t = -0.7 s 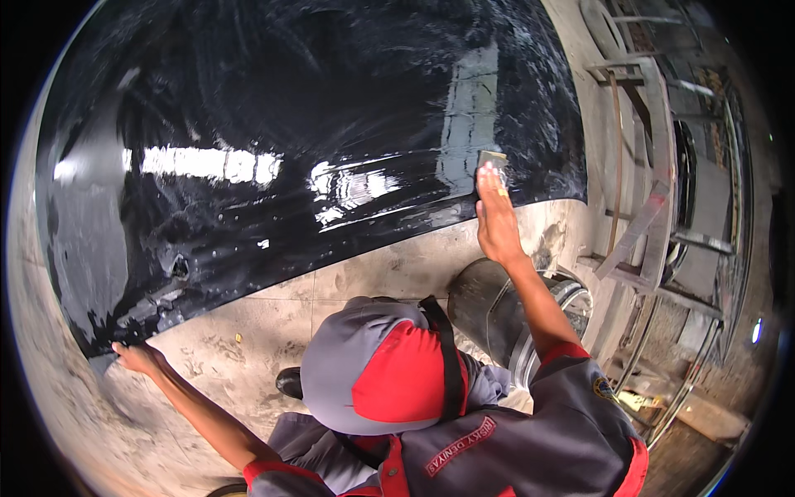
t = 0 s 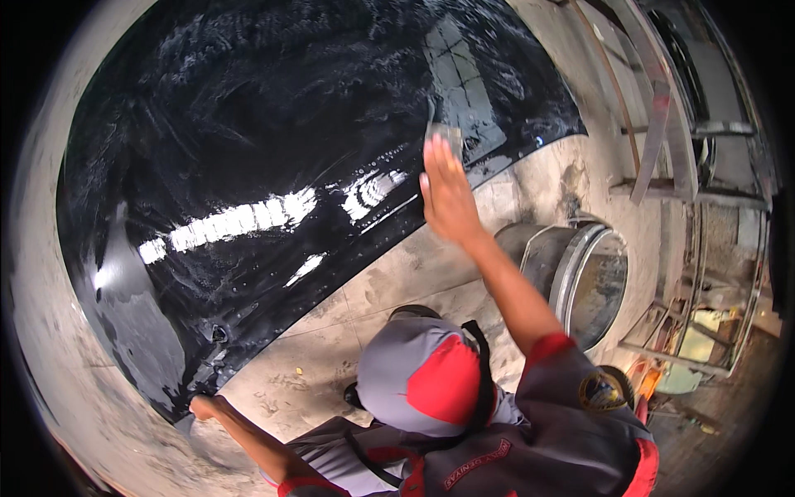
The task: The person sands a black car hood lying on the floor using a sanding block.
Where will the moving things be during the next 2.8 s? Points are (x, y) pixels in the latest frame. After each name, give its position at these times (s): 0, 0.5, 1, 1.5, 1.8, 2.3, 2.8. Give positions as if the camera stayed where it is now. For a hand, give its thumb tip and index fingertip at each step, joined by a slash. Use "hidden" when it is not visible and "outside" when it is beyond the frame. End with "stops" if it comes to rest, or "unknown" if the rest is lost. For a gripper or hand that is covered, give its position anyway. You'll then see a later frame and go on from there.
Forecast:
grey sanding block with sandpaper: (443, 140) (458, 104) (411, 167) (383, 100) (368, 154) (332, 114) (339, 215)
right hand: (425, 173)/(434, 138) (425, 133)/(441, 106) (399, 195)/(405, 159) (377, 153)/(376, 116) (365, 195)/(358, 158) (328, 178)/(321, 139) (344, 260)/(323, 224)

